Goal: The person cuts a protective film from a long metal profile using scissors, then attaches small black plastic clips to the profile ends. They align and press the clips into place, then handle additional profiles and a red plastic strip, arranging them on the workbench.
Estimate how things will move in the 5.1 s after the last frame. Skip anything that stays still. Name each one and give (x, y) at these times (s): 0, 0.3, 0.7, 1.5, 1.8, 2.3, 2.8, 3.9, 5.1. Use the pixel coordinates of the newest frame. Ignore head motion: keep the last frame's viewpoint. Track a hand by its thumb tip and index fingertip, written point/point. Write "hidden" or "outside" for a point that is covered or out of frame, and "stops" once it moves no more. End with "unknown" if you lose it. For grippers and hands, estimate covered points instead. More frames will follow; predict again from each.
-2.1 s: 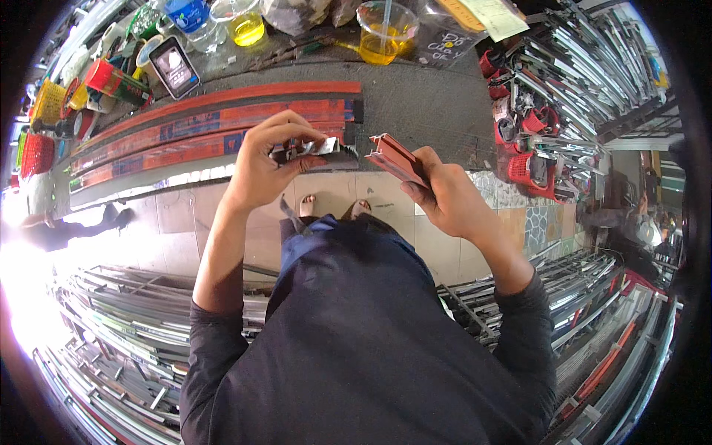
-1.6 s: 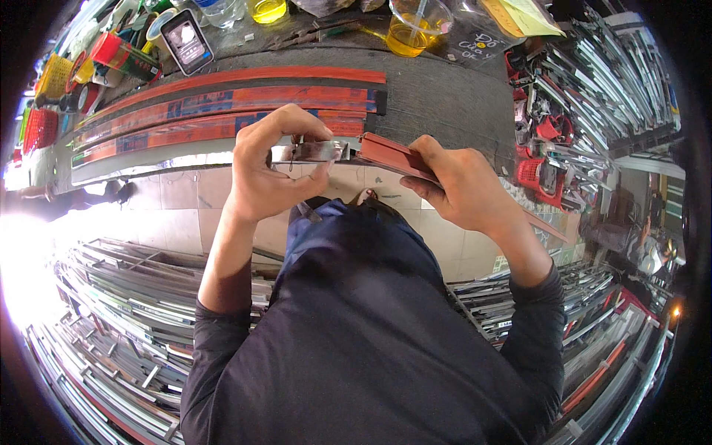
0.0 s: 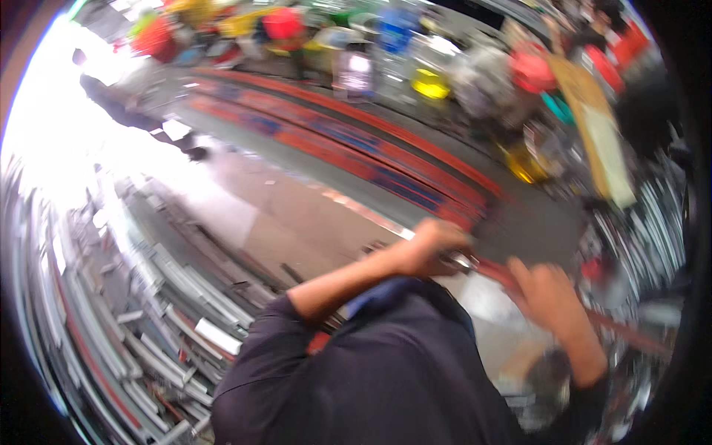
red aluminium profile with blue-printed film: (587, 316) (582, 292) (582, 298) (568, 303) (548, 297) (567, 307) (529, 294) (545, 296) (517, 274)
left hand: (457, 271)/(467, 260) (456, 262)/(465, 252) (455, 262)/(459, 254) (428, 249)/(442, 232) (428, 253)/(444, 228) (433, 244)/(447, 233) (406, 243)/(413, 235) (425, 252)/(431, 245) (390, 211)/(404, 184)
right hand: (506, 290)/(516, 270) (503, 280)/(516, 264) (500, 283)/(511, 264) (492, 280)/(490, 260) (465, 273)/(468, 253) (495, 284)/(502, 270) (504, 296)/(502, 277) (505, 294)/(508, 273) (514, 280)/(521, 270)

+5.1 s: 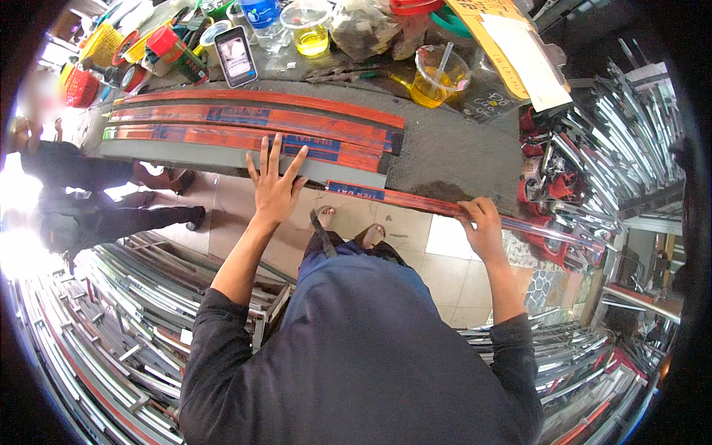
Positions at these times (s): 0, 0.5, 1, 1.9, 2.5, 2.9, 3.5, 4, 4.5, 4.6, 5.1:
red aluminium profile with blue-printed film: (452, 209) (449, 205) (438, 206) (381, 195) stops
left hand: (304, 177)/(306, 147) (303, 178)/(306, 147) (286, 179)/(280, 142) (235, 214)/(229, 206) (122, 165)/(121, 161) (113, 141)/(113, 139) (112, 137)/(110, 137) (114, 142)/(114, 138) (110, 143)/(109, 140) (110, 144)/(109, 142) (100, 138)/(97, 138)
right hand: (457, 216)/(461, 204) (454, 215)/(456, 200) (443, 216)/(448, 198) (413, 196)/(423, 175) (198, 143)/(196, 137) (177, 128)/(179, 125) (171, 131)/(176, 127) (166, 130)/(173, 123) (179, 127)/(181, 124) (176, 128)/(179, 124) (166, 129)/(173, 125)

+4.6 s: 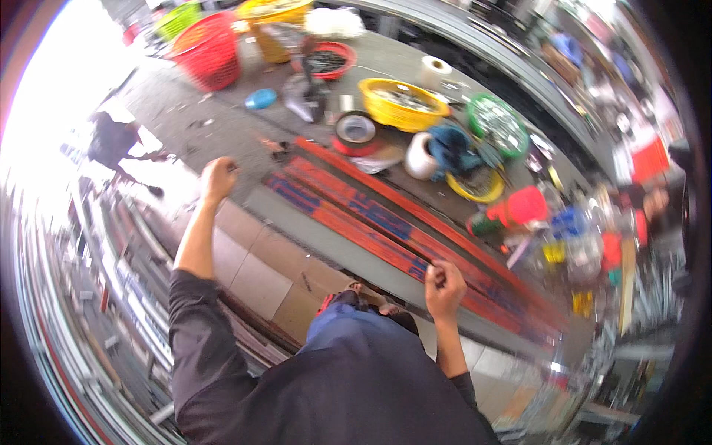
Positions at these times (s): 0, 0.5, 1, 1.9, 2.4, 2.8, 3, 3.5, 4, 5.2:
red aluminium profile with blue-printed film: (553, 369) (553, 369) (553, 369) (559, 368) (533, 359) (513, 352) (472, 333) (419, 306) (418, 310) (325, 259)
left hand: (234, 172)/(232, 167) (212, 147)/(205, 142) (218, 142)/(208, 133) (231, 188)/(225, 186) (232, 181)/(231, 181) (237, 184)/(241, 186) (238, 189)/(245, 189) (243, 194)/(252, 195) (255, 205)/(259, 208) (248, 203)/(266, 190)
right hand: (430, 268)/(433, 264) (415, 260)/(423, 259) (465, 288)/(467, 288) (519, 353)/(510, 356) (485, 336)/(475, 343) (446, 316)/(437, 323) (411, 296)/(403, 304) (359, 267)/(347, 276) (376, 274)/(368, 283) (303, 232)/(296, 239)

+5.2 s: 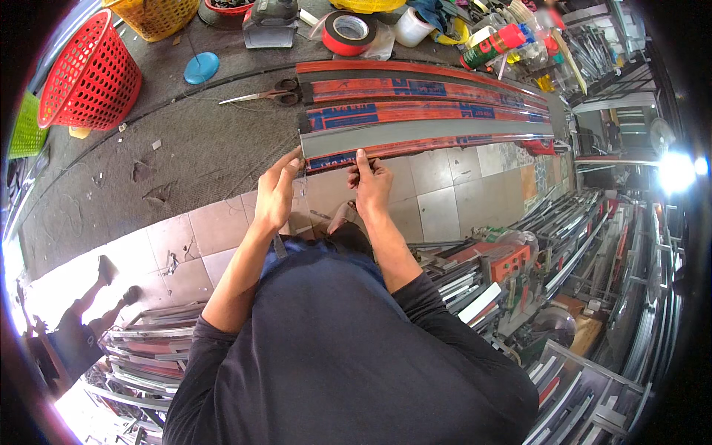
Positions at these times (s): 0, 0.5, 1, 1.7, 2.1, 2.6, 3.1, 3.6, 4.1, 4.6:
red aluminium profile with blue-printed film: (434, 144) (429, 146) (514, 139) stops
left hand: (294, 171)/(296, 144) (296, 168)/(292, 147) (278, 175)/(261, 150) (487, 147)/(487, 140) (560, 128)/(556, 124) (637, 161)/(644, 156) (548, 100)/(544, 91) (534, 101)/(528, 86) stops
right hand: (362, 150)/(356, 162) (358, 152)/(351, 166) (341, 173)/(331, 178) (531, 150)/(528, 151) (538, 123)/(539, 119) (542, 122)/(543, 121) (543, 121)/(541, 122) (547, 114)/(552, 121) (554, 113)/(556, 117) (562, 120)/(563, 127)

